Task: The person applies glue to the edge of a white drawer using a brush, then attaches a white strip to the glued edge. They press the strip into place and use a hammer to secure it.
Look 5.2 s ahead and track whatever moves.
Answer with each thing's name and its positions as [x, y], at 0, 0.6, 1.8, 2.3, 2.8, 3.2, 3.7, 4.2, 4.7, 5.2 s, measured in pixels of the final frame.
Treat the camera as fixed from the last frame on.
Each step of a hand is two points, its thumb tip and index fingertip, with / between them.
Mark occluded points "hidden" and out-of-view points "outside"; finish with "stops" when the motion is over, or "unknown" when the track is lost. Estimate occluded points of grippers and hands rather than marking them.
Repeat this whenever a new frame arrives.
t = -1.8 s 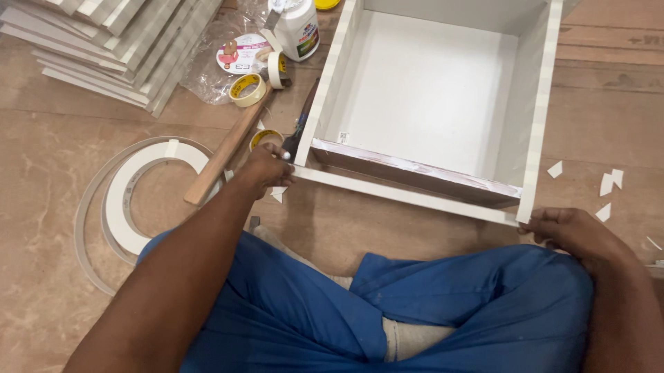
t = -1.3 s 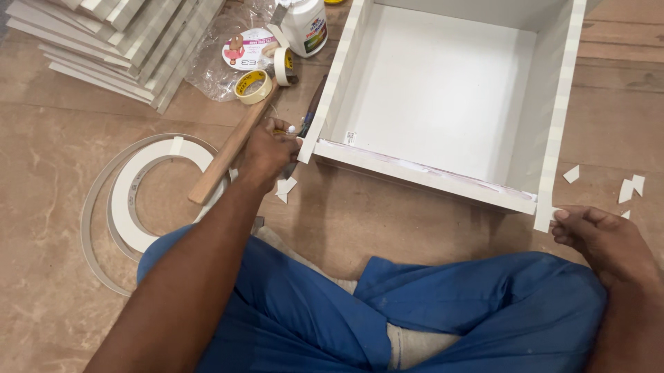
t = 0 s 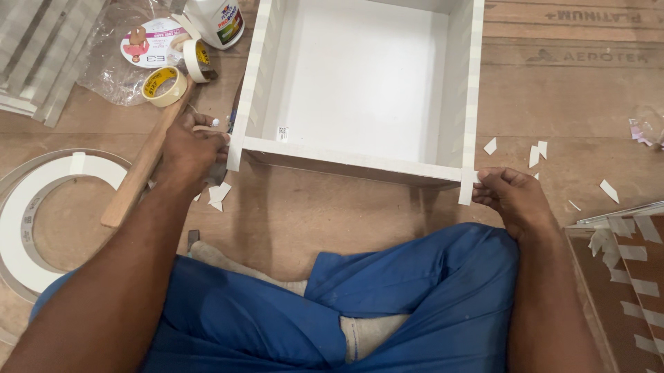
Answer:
left hand: [226, 137]/[215, 124] [257, 153]/[267, 120] [301, 180]/[302, 140] [363, 200]/[369, 162] [278, 188]/[257, 137] [281, 178]/[235, 132] [363, 204]/[372, 166] [274, 184]/[248, 141] [330, 213]/[362, 159] [383, 264]/[337, 199]
right hand: [484, 173]/[480, 177] [443, 182]/[454, 157] [367, 206]/[379, 156] [379, 205]/[384, 165] [412, 217]/[455, 173] [417, 208]/[472, 173] [374, 203]/[379, 161] [424, 207]/[469, 171] [410, 112]/[353, 94] [393, 181]/[346, 151]

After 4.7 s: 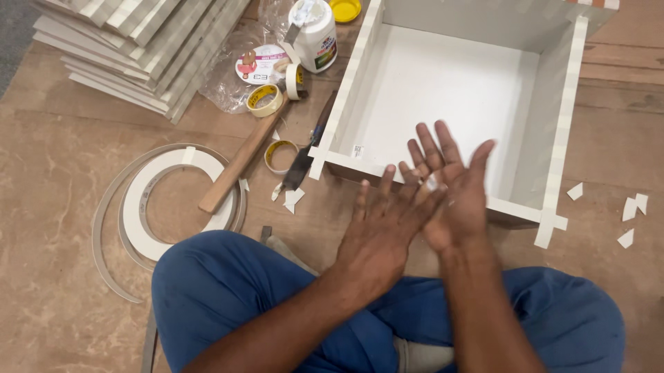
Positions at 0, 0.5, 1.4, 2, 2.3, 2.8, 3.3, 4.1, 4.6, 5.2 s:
cream masking tape roll: [265, 100] [265, 100] [263, 90] [334, 164] [335, 174] [319, 179] [318, 181] [323, 182] [336, 195] [339, 198]
left hand: [400, 231]/[440, 184] [449, 290]/[407, 219] [266, 112]/[256, 95] [343, 179]/[348, 162] [347, 187]/[349, 172] [339, 173]/[338, 191] [330, 172]/[336, 185] [335, 166]/[341, 187] [342, 163]/[346, 182] [337, 168]/[346, 182]
right hand: [499, 146]/[436, 123] [471, 209]/[420, 175] [393, 232]/[399, 249] [344, 153]/[338, 150] [357, 162]/[356, 163] [357, 132]/[368, 144] [344, 130]/[353, 133] [340, 145]/[346, 153] [344, 136]/[353, 147] [331, 159]/[345, 144]

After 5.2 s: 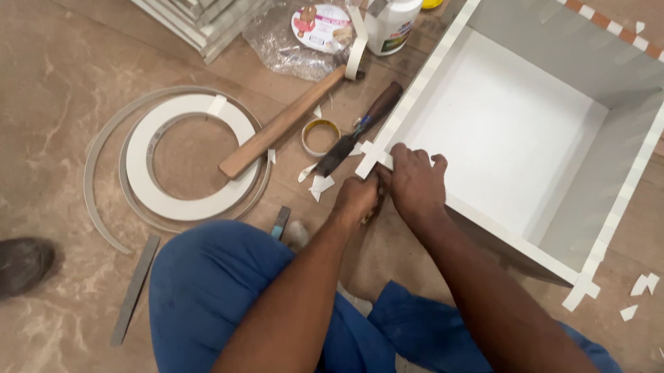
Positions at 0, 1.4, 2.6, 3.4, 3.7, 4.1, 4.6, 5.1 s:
cream masking tape roll: [368, 207] [385, 203] [396, 227] [433, 224] [414, 226] [407, 230] [410, 234] [413, 242]
left hand: [374, 174]/[377, 190] [398, 190]/[393, 209] [407, 219]/[398, 228] [441, 236]/[433, 245] [425, 219]/[425, 234] [421, 207]/[416, 231] [426, 204]/[420, 228] [423, 231]/[426, 245]
right hand: [377, 168]/[396, 157] [406, 165]/[415, 174] [410, 199]/[428, 175] [450, 199]/[454, 209] [449, 175]/[451, 179] [428, 192]/[430, 201] [428, 205]/[445, 198] [437, 216]/[445, 200]

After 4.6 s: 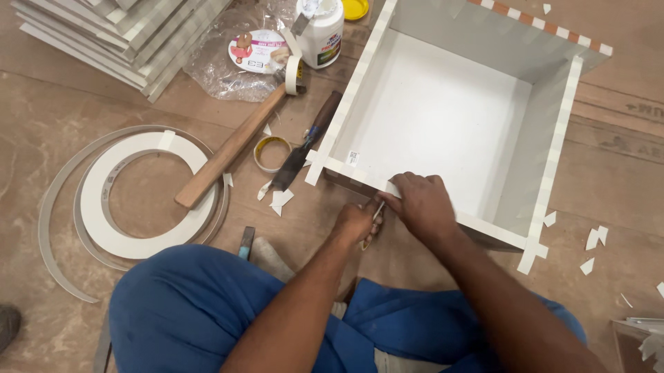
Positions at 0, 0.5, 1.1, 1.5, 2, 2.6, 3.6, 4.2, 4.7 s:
cream masking tape roll: [371, 226] [377, 233] [396, 232] [393, 229] [387, 239] [389, 249] [407, 236] [404, 244] [402, 267]
left hand: [382, 196]/[380, 219] [384, 222]/[390, 234] [404, 225]/[408, 241] [397, 216]/[399, 237] [396, 216]/[396, 236] [395, 233]/[401, 249] [415, 227]/[419, 244] [415, 219]/[412, 240] [409, 243]/[414, 260]
right hand: [380, 195]/[395, 186] [391, 204]/[396, 188] [418, 178]/[419, 188] [399, 194]/[403, 204] [400, 216]/[413, 203] [391, 201]/[409, 191] [427, 190]/[437, 194] [425, 207]/[435, 201] [419, 219]/[436, 206]

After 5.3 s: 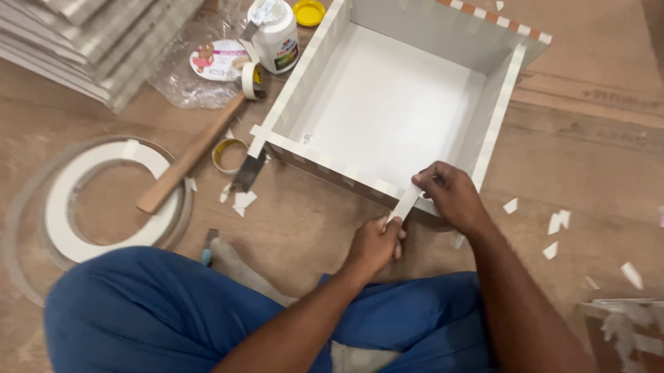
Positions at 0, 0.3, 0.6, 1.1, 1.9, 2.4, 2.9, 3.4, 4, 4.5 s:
cream masking tape roll: [388, 227] [404, 226] [401, 226] [396, 231] [441, 239] [427, 231] [436, 233] [428, 242] [391, 234] [332, 229]
left hand: [402, 220]/[403, 236] [402, 219]/[409, 233] [400, 211]/[400, 234] [394, 212]/[399, 230] [428, 239]/[432, 253] [414, 232]/[418, 245] [422, 227]/[422, 249] [416, 222]/[417, 244] [391, 223]/[388, 227] [259, 177]/[243, 168]
right hand: [416, 179]/[421, 185] [406, 176]/[411, 186] [394, 192]/[405, 197] [400, 208]/[416, 195] [439, 211]/[446, 215] [426, 188]/[431, 183] [424, 209]/[425, 202] [421, 225]/[433, 207] [424, 220]/[434, 201] [418, 219]/[439, 185]

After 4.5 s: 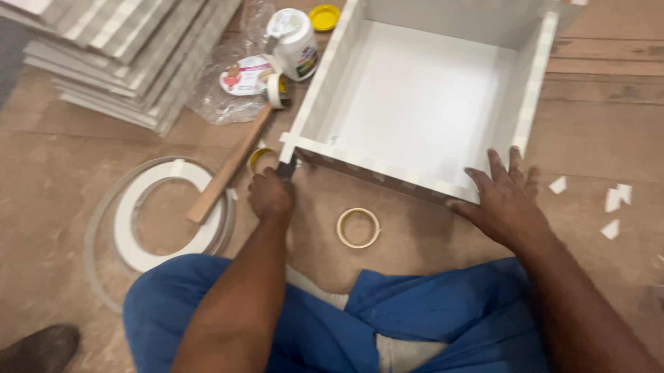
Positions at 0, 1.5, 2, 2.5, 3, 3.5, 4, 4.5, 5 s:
chisel with dark wooden handle: [287, 164] [385, 210] [592, 195] [632, 158] [637, 153] [589, 162] [577, 161] [577, 157] [560, 161]
hammer with wooden handle: [232, 162] [232, 162] [232, 162] [219, 162] [209, 151] [225, 157] [254, 168] [303, 187] [354, 189]
left hand: [286, 181]/[270, 174] [373, 222]/[374, 209] [324, 211]/[317, 204] [212, 163]/[188, 149] [210, 155]/[202, 170] [165, 182]/[168, 189] [248, 210]/[247, 204] [294, 226]/[287, 220] [331, 230]/[327, 211]
right hand: [447, 205]/[465, 167] [414, 199]/[408, 191] outside/[636, 169] outside outside [620, 111]/[626, 127] [582, 117]/[595, 125] [582, 113]/[595, 126] [536, 127]/[552, 132]

